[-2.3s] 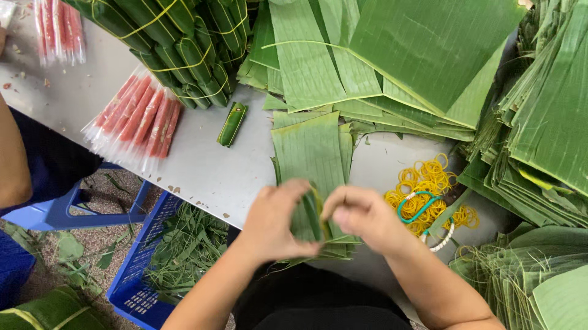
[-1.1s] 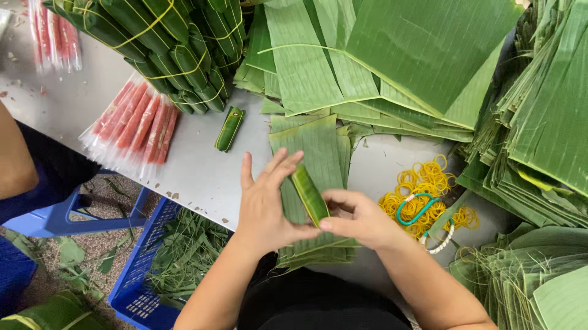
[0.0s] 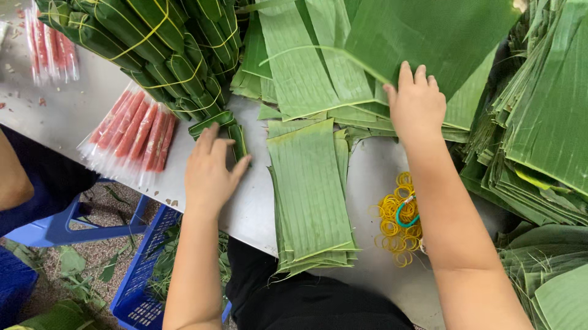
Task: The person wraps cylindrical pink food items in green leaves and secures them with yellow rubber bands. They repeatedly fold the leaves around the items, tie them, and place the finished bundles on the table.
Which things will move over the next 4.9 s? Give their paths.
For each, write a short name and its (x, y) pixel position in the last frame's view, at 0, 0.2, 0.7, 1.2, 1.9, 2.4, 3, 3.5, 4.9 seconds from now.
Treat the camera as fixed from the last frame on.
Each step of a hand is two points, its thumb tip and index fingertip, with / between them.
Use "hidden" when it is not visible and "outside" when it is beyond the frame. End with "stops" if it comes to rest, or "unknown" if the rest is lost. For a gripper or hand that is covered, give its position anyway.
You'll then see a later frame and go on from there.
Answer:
large dark green leaf sheet: (427, 44) (460, 44) (326, 130) (426, 107) (291, 103) (230, 144) (76, 224) (226, 164) (318, 230)
left hand: (247, 159)/(229, 143) (242, 150)/(225, 135) (257, 144)/(282, 144) (165, 164)/(180, 164) (262, 180)/(268, 172) (227, 172)/(250, 150) (33, 239)/(42, 211) (237, 204)/(244, 192) (310, 207)/(321, 204)
right hand: (389, 87)/(406, 68) (474, 53)/(468, 49) (358, 178)/(347, 178) (427, 139)/(413, 151) (356, 169)/(347, 166) (308, 207)/(303, 196) (476, 123)/(464, 136) (281, 208)/(286, 207) (347, 190)/(348, 184)

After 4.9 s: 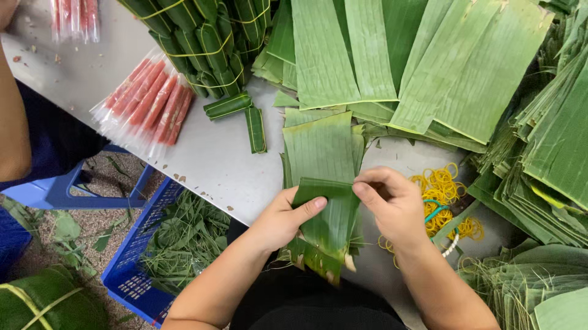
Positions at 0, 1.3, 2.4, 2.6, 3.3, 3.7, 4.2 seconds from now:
large dark green leaf sheet: (326, 220) (322, 226) (317, 176) (318, 176) (322, 175) stops
pink food stick in plastic: hidden hidden (162, 100) (161, 96) (318, 197) stops
left hand: (318, 197)/(329, 197) (323, 229)/(330, 216) (175, 102)/(160, 96) (167, 102)/(150, 84) (297, 198)/(287, 202) (313, 221)/(312, 195) (318, 218)/(316, 194)
right hand: (358, 185)/(359, 179) (338, 226)/(332, 215) (314, 218)/(303, 203) (303, 225)/(304, 203) (339, 200)/(351, 207) (336, 221)/(331, 198) (336, 219)/(330, 197)

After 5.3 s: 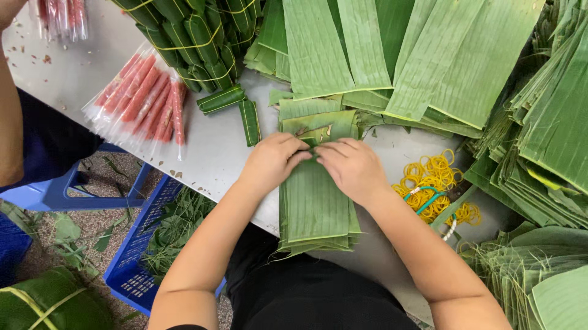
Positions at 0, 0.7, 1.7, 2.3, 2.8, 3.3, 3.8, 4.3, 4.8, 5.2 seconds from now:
large dark green leaf sheet: (313, 145) (314, 191) (316, 184) hidden hidden hidden hidden hidden hidden hidden
green leaf wrapper for a roll: (316, 192) (316, 192) (317, 175) (318, 165) (309, 131) (313, 193) (304, 185) (309, 203) (319, 217) (327, 226)
left hand: (309, 156)/(304, 147) (309, 218)/(311, 207) (310, 191)/(307, 179) (312, 171)/(310, 158) (308, 146)/(306, 118) (314, 199)/(316, 175) (315, 207)/(304, 159) (313, 242)/(308, 173) (300, 229)/(337, 219) (320, 260)/(316, 188)
right hand: (321, 162)/(318, 150) (325, 217)/(320, 197) (322, 194)/(318, 174) (322, 170)/(323, 151) (319, 143)/(318, 117) (326, 183)/(306, 158) (307, 225)/(294, 193) (311, 240)/(301, 195) (302, 239)/(306, 226) (330, 201)/(322, 189)

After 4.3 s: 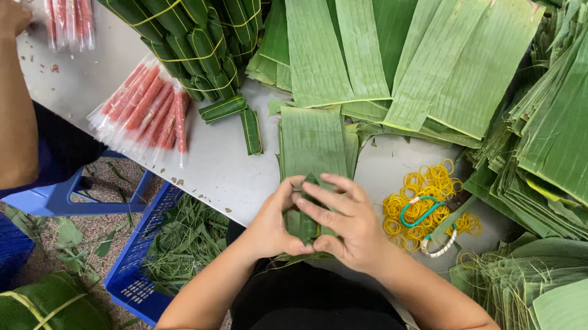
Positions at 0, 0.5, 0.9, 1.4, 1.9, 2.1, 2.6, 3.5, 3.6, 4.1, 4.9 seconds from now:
green leaf wrapper for a roll: (309, 211) (320, 224) (328, 234) (343, 232) (336, 226) (335, 225) (333, 221) (309, 191) (275, 172) (310, 202) (309, 236)
yellow rubber band: hidden hidden hidden hidden hidden (425, 179) (350, 210) (306, 199) (297, 200) (309, 201) (312, 237)
left hand: (312, 249)/(308, 181) (299, 237)/(336, 227) (320, 267)/(316, 196) (336, 264)/(328, 199) (337, 260)/(322, 189) (337, 261)/(322, 188) (327, 263)/(326, 185) (299, 202)/(312, 166) (280, 189)/(291, 156) (330, 228)/(291, 166) (304, 274)/(322, 192)
right hand: (310, 248)/(301, 203) (301, 247)/(305, 234) (330, 209)/(322, 197) (332, 200)/(328, 201) (430, 179)/(435, 177) (427, 182)/(432, 178) (362, 211)/(362, 203) (314, 227)/(320, 217) (321, 248)/(327, 237) (334, 211)/(316, 186) (337, 204)/(329, 198)

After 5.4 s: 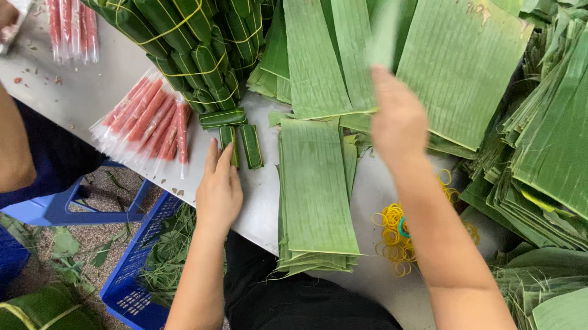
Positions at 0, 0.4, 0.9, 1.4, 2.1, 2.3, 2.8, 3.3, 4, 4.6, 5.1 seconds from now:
pink food stick in plastic: (182, 133) (182, 133) (182, 133) (182, 133) (182, 133) (182, 133) (182, 133) (182, 133) (182, 133) (182, 115) (248, 180)
pale green leaf strips: (317, 60) (317, 55) (224, 114) (258, 126) (217, 162) (257, 162) (371, 136) (373, 156) (318, 245) (326, 167) (307, 181)
large pale green leaf sheet: (461, 69) (461, 69) (414, 98) (410, 115) (385, 34) (369, 44) (373, 56) stops
long pale green leaf strip: (386, 46) (314, 55) hidden hidden hidden hidden hidden hidden hidden hidden hidden
left hand: (235, 169)/(229, 141) (280, 172)/(282, 151) (259, 130)/(272, 129) (288, 149)/(297, 144) (231, 176)/(229, 164) (267, 176)/(256, 156) (309, 219)/(313, 217) (324, 232)/(314, 171) (325, 230)/(328, 215) (210, 132)/(192, 116) (251, 182)/(245, 168)
right hand: (386, 105)/(376, 67) (339, 110)/(327, 85) (379, 138)/(364, 115) (341, 181)/(310, 170) (388, 79)/(371, 49) (335, 108)/(353, 66) (356, 155)/(348, 148) (358, 169)/(348, 155) (321, 225)/(334, 208) (338, 207)/(319, 190) (299, 228)/(298, 189)

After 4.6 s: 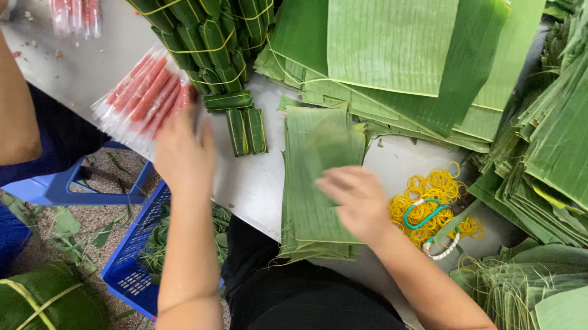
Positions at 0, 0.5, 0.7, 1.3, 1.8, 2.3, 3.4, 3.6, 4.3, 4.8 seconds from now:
pink food stick in plastic: (184, 103) (250, 171) (296, 190) (310, 196) hidden hidden hidden hidden hidden hidden
pale green leaf strips: (329, 160) (309, 174) (313, 172) (308, 173) (313, 158) (311, 163) (309, 184) (323, 188) (318, 177) (316, 156)
green leaf wrapper for a roll: (312, 183) (312, 183) (312, 183) (312, 183) (312, 183) (312, 183) (312, 183) (312, 183) (324, 155) (320, 169)
left hand: (212, 122)/(194, 104) (252, 174)/(246, 159) (281, 192)/(289, 182) (295, 193)/(287, 195) (310, 176)/(310, 168) (310, 184)/(306, 174) (299, 220)/(310, 206) (314, 195)/(314, 186) (311, 188)/(311, 174) (312, 164)/(310, 152)
right hand: (340, 201)/(321, 183) (300, 221)/(300, 182) (323, 202)/(322, 195) (321, 198)/(327, 192) (321, 189)/(323, 178) (321, 193)/(315, 178) (325, 238)/(319, 197) (326, 201)/(320, 188) (321, 188)/(323, 177) (320, 167)/(323, 153)

